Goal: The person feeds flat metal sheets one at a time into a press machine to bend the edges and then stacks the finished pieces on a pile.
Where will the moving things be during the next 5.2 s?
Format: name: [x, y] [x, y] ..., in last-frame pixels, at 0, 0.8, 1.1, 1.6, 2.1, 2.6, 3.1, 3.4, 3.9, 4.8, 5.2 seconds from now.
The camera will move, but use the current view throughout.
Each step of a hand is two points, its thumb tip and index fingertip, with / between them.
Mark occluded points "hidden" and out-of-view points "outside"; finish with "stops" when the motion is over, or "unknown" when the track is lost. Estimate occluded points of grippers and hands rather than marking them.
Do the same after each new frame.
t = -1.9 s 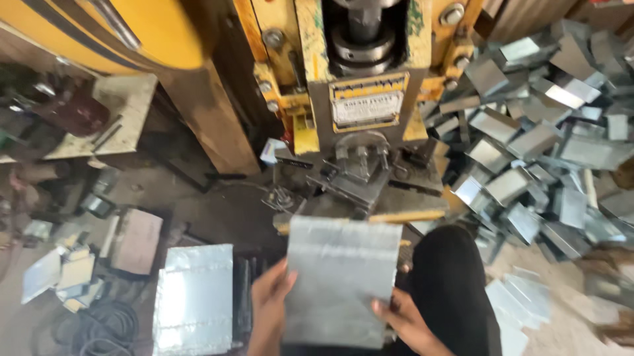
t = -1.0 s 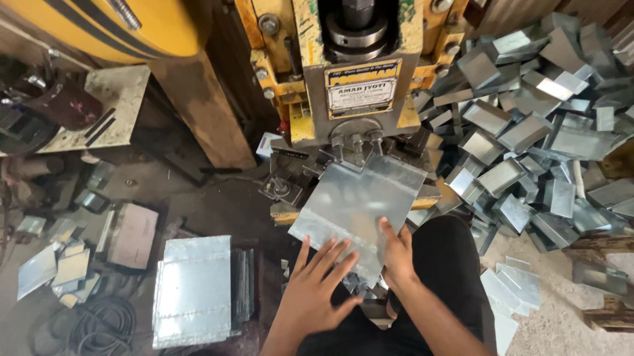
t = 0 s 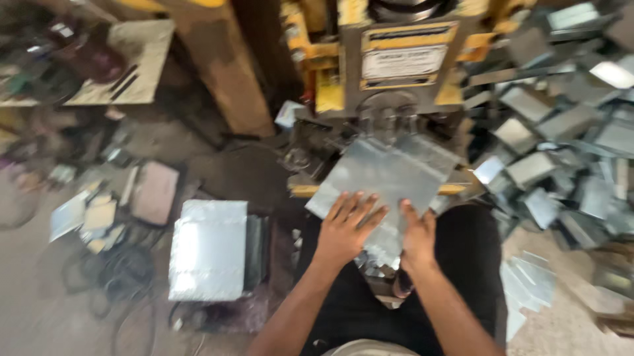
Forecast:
flat metal sheet: [382, 196] [378, 197] [375, 196] [375, 199] [381, 195] [380, 204] [373, 234] [370, 203] [374, 194] [393, 255] [391, 215]
left hand: [367, 220]/[384, 205] [362, 226]/[377, 210] [361, 224]/[379, 207] [363, 224]/[379, 205] [362, 220]/[381, 205] [365, 235]/[379, 217] [357, 266]/[344, 249] [356, 220]/[347, 204] [357, 212]/[350, 201] [351, 291]/[373, 259] [369, 308]/[401, 298]
right hand: [406, 202]/[405, 197] [400, 208]/[398, 199] [402, 201]/[397, 198] [402, 203]/[397, 194] [405, 203]/[399, 197] [430, 210]/[407, 203] [406, 250]/[404, 236] [408, 204]/[407, 191] [410, 197]/[412, 184] [419, 253]/[430, 234] [410, 231]/[418, 218]

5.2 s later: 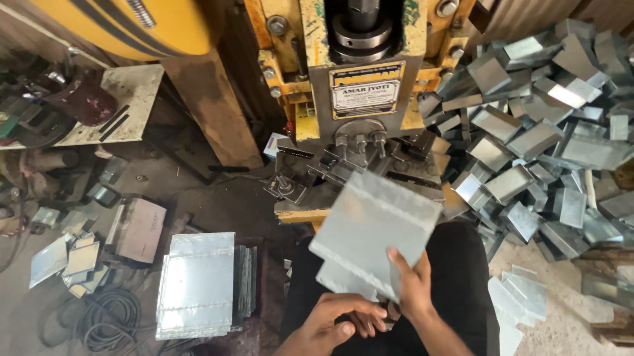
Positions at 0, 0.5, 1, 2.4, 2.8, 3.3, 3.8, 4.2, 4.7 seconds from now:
flat metal sheet: [374, 237] [367, 204] [369, 200] [363, 217] [365, 215] [364, 214] [366, 212] [359, 210] [387, 216]
left hand: [349, 320]/[381, 312] [342, 250]/[365, 226] [352, 240]/[366, 224] [337, 235]/[333, 222] [336, 235]/[329, 224] [337, 233]/[331, 221] [337, 232]/[329, 222] [336, 233]/[329, 220] [286, 245]/[289, 232]
right hand: [392, 251]/[400, 239] [385, 212]/[388, 202] [386, 211]/[389, 201] [389, 223]/[388, 214] [389, 222]/[387, 213] [389, 222]/[391, 212] [391, 220]/[391, 209] [389, 219]/[386, 210] [401, 230]/[404, 215]

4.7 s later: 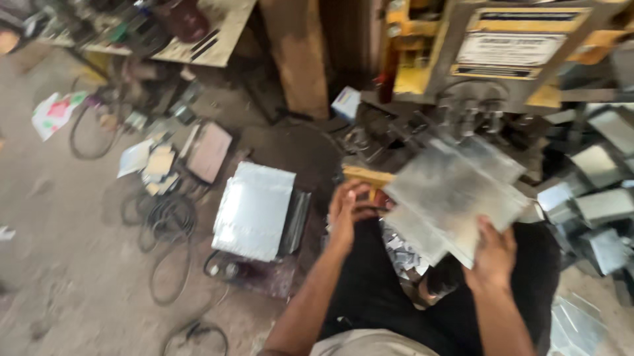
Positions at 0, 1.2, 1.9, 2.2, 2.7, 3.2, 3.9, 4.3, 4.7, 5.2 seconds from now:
flat metal sheet: [454, 200] [543, 338] stops
flat metal sheet with small hole: [255, 211] [253, 192] [224, 200] [241, 192] [230, 186] [345, 195] [438, 199] [434, 183] stops
left hand: [350, 195]/[354, 184] [267, 219]/[265, 219] [257, 194]/[231, 186] [247, 193]/[204, 186] [225, 181]/[199, 178] [300, 178]/[299, 180] [416, 235]/[422, 210] [398, 216]/[430, 199] [406, 202]/[427, 192] [402, 199]/[427, 191]
right hand: [482, 219]/[490, 205] outside [523, 238]/[518, 237] [548, 250]/[547, 248] [392, 217]/[389, 208] [369, 225]/[373, 204] [456, 209]/[460, 199] [465, 191]/[467, 181] stops

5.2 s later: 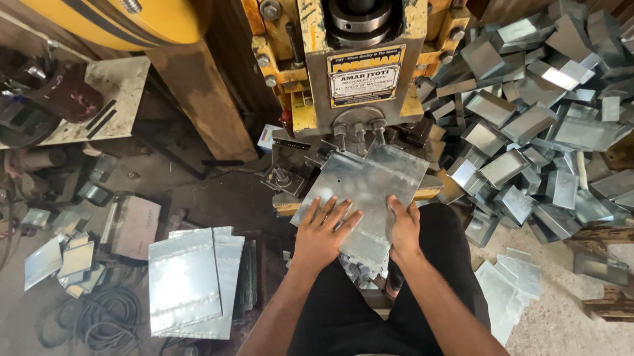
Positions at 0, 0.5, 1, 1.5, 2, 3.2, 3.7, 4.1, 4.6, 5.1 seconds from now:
flat metal sheet with small hole: [361, 206] [362, 206] [380, 248] [355, 212] [356, 206] [364, 200] [369, 194] [366, 202] [365, 228] [360, 200]
left hand: [342, 226]/[360, 211] [344, 227]/[360, 213] [339, 276]/[346, 255] [346, 237]/[335, 221] [347, 226]/[344, 216] [368, 310]/[370, 248] [356, 229]/[371, 212] [357, 249]/[369, 231] [338, 263]/[331, 245] [341, 224]/[333, 213]
right hand: [393, 199]/[392, 189] [393, 200]/[392, 190] [404, 235]/[386, 226] [393, 209]/[393, 198] [394, 196]/[394, 187] [384, 214]/[391, 195] [388, 203]/[395, 188] [416, 208]/[392, 199] [394, 241]/[394, 229] [389, 199]/[388, 190]

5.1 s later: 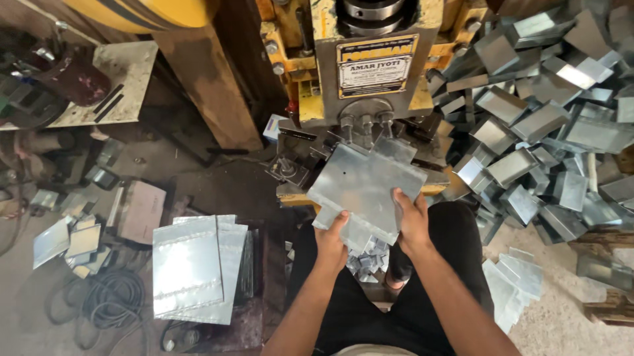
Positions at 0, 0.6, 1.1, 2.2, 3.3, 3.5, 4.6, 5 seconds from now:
flat metal sheet with small hole: [368, 193] [368, 193] [367, 193] [366, 194] [478, 206] [534, 219] [516, 301] [516, 301]
flat metal sheet: [187, 266] [187, 266] [187, 266] [187, 266] [203, 252] [197, 257] [385, 232] [383, 205]
left hand: [347, 217]/[340, 205] [345, 217]/[338, 205] [344, 215]/[335, 203] [343, 216]/[337, 205] [239, 222]/[223, 216] [255, 216]/[241, 210] [350, 201]/[325, 169] [372, 272]/[373, 221]
right hand: [398, 193]/[397, 184] [398, 195]/[398, 185] [397, 193]/[397, 185] [395, 193]/[394, 185] [513, 227]/[519, 209] [559, 236]/[572, 223] [400, 248]/[396, 235] [400, 212]/[397, 208]

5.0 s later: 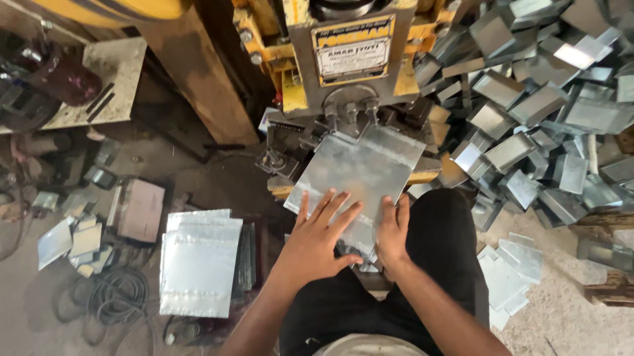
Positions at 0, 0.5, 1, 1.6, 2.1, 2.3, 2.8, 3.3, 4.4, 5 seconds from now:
flat metal sheet: [357, 188] [356, 186] [349, 231] [346, 192] [348, 187] [349, 184] [349, 188] [355, 228] [357, 179] [356, 187]
left hand: [358, 257]/[357, 208] [344, 212]/[362, 196] [329, 263]/[323, 242] [337, 209]/[324, 193] [340, 208]/[326, 192] [338, 207]/[327, 191] [338, 207]/[329, 192] [294, 271]/[337, 242] [344, 218]/[362, 199] [344, 227]/[361, 209]
right hand: [389, 200]/[386, 197] [391, 201]/[390, 193] [389, 247]/[380, 231] [386, 187]/[386, 178] [389, 187]/[388, 176] [389, 185]/[387, 176] [391, 187]/[389, 176] [402, 226]/[408, 215] [387, 191]/[391, 180] [414, 195]/[393, 187]

